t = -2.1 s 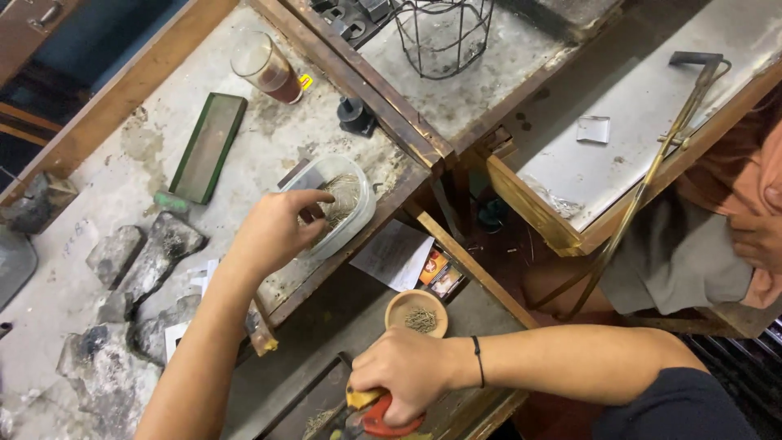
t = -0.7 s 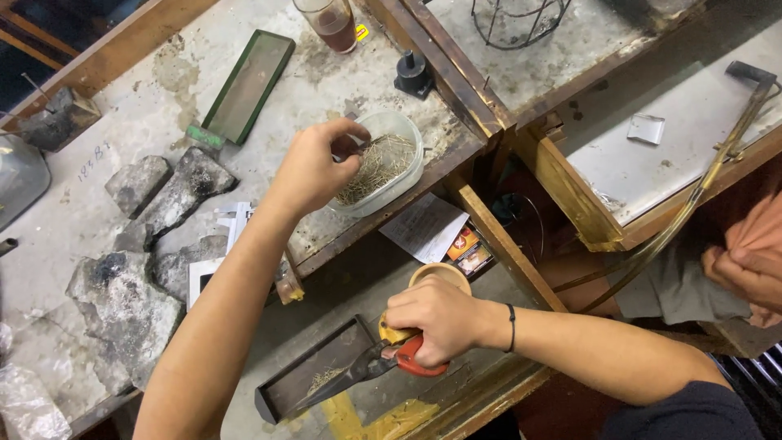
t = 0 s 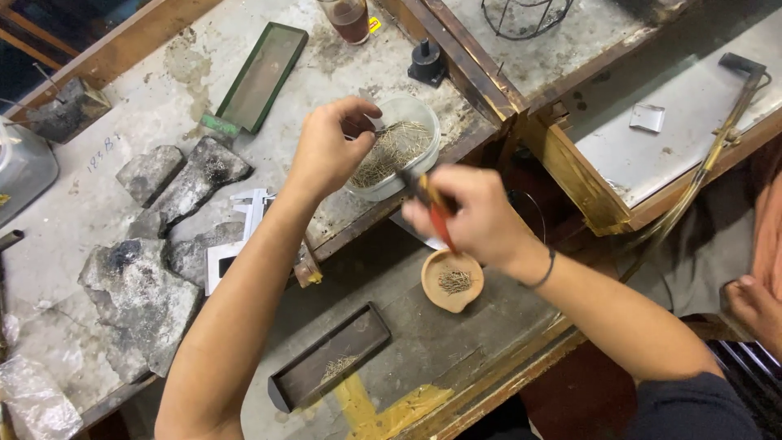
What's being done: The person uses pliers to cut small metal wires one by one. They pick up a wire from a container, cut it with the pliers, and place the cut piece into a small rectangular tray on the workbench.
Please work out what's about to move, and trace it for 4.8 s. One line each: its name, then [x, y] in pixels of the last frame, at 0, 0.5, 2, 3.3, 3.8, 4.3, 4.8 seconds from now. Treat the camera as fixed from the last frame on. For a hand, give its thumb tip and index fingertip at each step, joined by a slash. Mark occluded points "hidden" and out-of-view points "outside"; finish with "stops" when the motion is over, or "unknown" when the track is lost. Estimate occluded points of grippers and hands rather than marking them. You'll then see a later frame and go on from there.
red and yellow handled cutting shears: [419, 189] [370, 100] [374, 90] [331, 257] [297, 390] [299, 399] [299, 397]
small bunch of thin metal wires: [374, 132] [373, 127] [365, 135] [320, 290] [292, 367] [297, 377] [289, 378]
left hand: [367, 137]/[379, 115] [367, 134]/[373, 112] [355, 147]/[358, 108] [317, 285]/[320, 282] [293, 370]/[298, 359] [298, 378]/[303, 366] [288, 380]/[295, 370]
right hand: [402, 211]/[440, 215] [401, 140]/[411, 134] [381, 125]/[403, 135] [320, 295]/[329, 290] [304, 386]/[296, 377] [287, 391]/[297, 375] [286, 394]/[289, 378]

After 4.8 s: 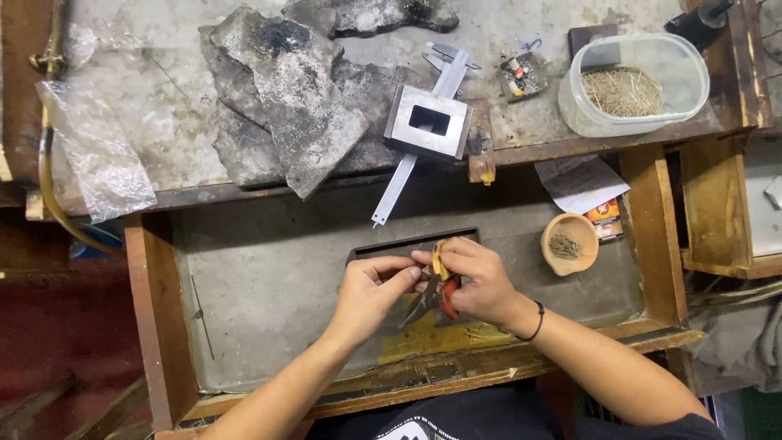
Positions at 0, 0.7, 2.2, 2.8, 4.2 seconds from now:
red and yellow handled cutting shears: [433, 291] [441, 286] [442, 246] [453, 238] [472, 223]
small bunch of thin metal wires: [422, 269] [428, 270] [423, 265] [425, 268] [392, 248]
left hand: [420, 270]/[426, 264] [422, 277]/[422, 266] [427, 277]/[425, 273] [425, 279]/[420, 279] [392, 254]/[390, 262]
right hand: [415, 282]/[427, 269] [420, 279]/[421, 256] [429, 265]/[433, 267] [436, 261]/[438, 264] [449, 255]/[451, 252]

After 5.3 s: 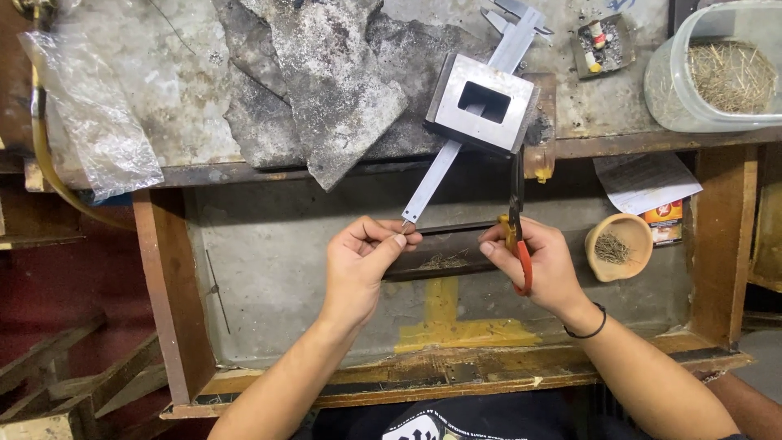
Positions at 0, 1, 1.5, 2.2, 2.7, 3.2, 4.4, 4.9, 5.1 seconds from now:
red and yellow handled cutting shears: [514, 220] [512, 220] [486, 239] [476, 227] [500, 217] [499, 217] [497, 220] [494, 232] [489, 228]
small bunch of thin metal wires: [403, 230] [403, 229] [445, 262] [439, 264] [417, 252] [401, 235] [402, 234] [422, 261] [444, 270]
left hand: [405, 237]/[397, 241] [403, 235]/[395, 240] [441, 273]/[433, 274] [435, 270]/[426, 275] [418, 259]/[406, 267] [400, 245]/[388, 253] [403, 243]/[392, 250] [425, 267]/[414, 272] [441, 279]/[431, 284]
right hand: [484, 249]/[485, 245] [483, 245]/[483, 242] [459, 266]/[461, 263] [452, 256]/[453, 261] [470, 244]/[470, 247] [470, 248]/[472, 246] [465, 251]/[467, 251] [462, 258]/[464, 255] [459, 265]/[457, 264]

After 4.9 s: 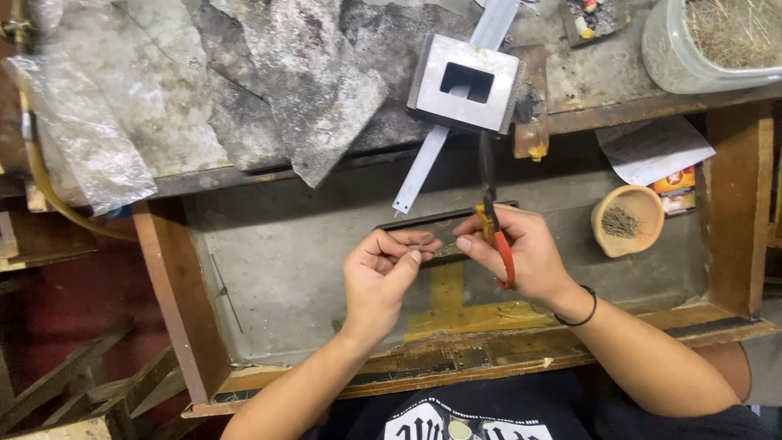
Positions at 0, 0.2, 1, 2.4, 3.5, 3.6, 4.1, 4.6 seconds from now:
red and yellow handled cutting shears: [489, 213] [484, 209] [482, 205] [485, 215] [488, 249] [488, 249] [498, 246] [489, 251]
small bunch of thin metal wires: [418, 247] [441, 255] [440, 255] [397, 219] stops
left hand: [421, 253]/[410, 259] [439, 264]/[429, 270] [436, 262]/[429, 268] [396, 228]/[387, 236] [393, 229]/[385, 238] [393, 229]/[385, 238] [393, 228]/[382, 241] [394, 227]/[386, 235]
right hand: [458, 242]/[460, 238] [456, 249]/[454, 247] [454, 247]/[454, 252] [459, 237]/[466, 239] [504, 265]/[549, 275] [504, 265]/[548, 277] [502, 277]/[560, 270] [492, 291]/[507, 281]

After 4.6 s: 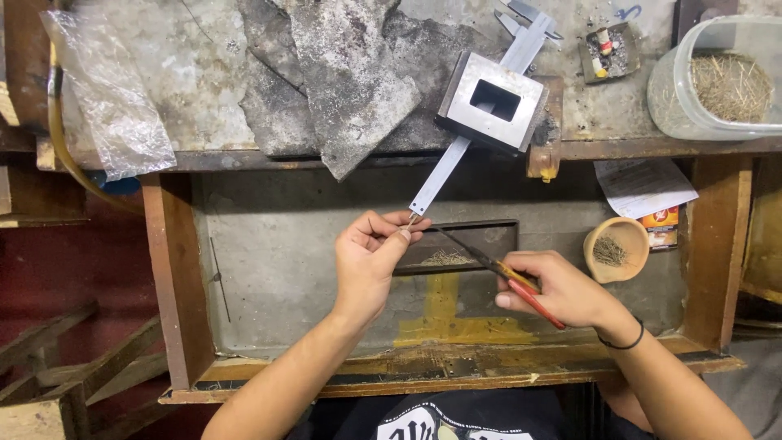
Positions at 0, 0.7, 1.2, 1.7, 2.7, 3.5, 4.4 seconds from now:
red and yellow handled cutting shears: [494, 265] [481, 265] [479, 261] [477, 259] [493, 305] stops
small bunch of thin metal wires: [412, 222] [412, 223] [413, 223] [411, 224] [450, 270] stops
left hand: [409, 230]/[401, 237] [410, 231]/[402, 236] [412, 231]/[402, 236] [411, 231]/[401, 238] [447, 277]/[435, 283] stops
right hand: [494, 303]/[508, 295] [480, 290]/[506, 291] [475, 284]/[503, 284] [470, 281]/[503, 282] [495, 334]/[525, 345] stops

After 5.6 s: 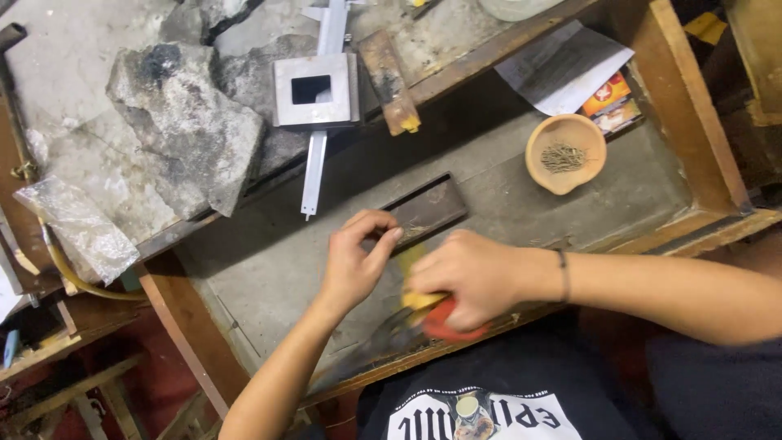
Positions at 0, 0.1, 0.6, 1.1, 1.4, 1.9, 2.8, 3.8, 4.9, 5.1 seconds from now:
red and yellow handled cutting shears: [397, 330] [379, 353] [424, 347] [483, 318] [483, 276] [480, 240] [484, 231] [475, 236] [413, 195] [384, 204]
small bunch of thin metal wires: hidden hidden hidden hidden hidden hidden hidden hidden [380, 206] [361, 224]
left hand: [400, 229]/[397, 230] [434, 218]/[432, 216] [562, 158]/[567, 138] [517, 13]/outside outside outside outside outside [382, 208]/[373, 188] [352, 223]/[336, 200]
right hand: [429, 320]/[437, 306] [401, 333]/[412, 309] [432, 336]/[450, 304] [501, 323]/[489, 286] [483, 289]/[509, 255] [464, 258]/[504, 234] [467, 248]/[504, 230] [458, 254]/[502, 231] [389, 217]/[393, 209] [361, 235]/[368, 230]

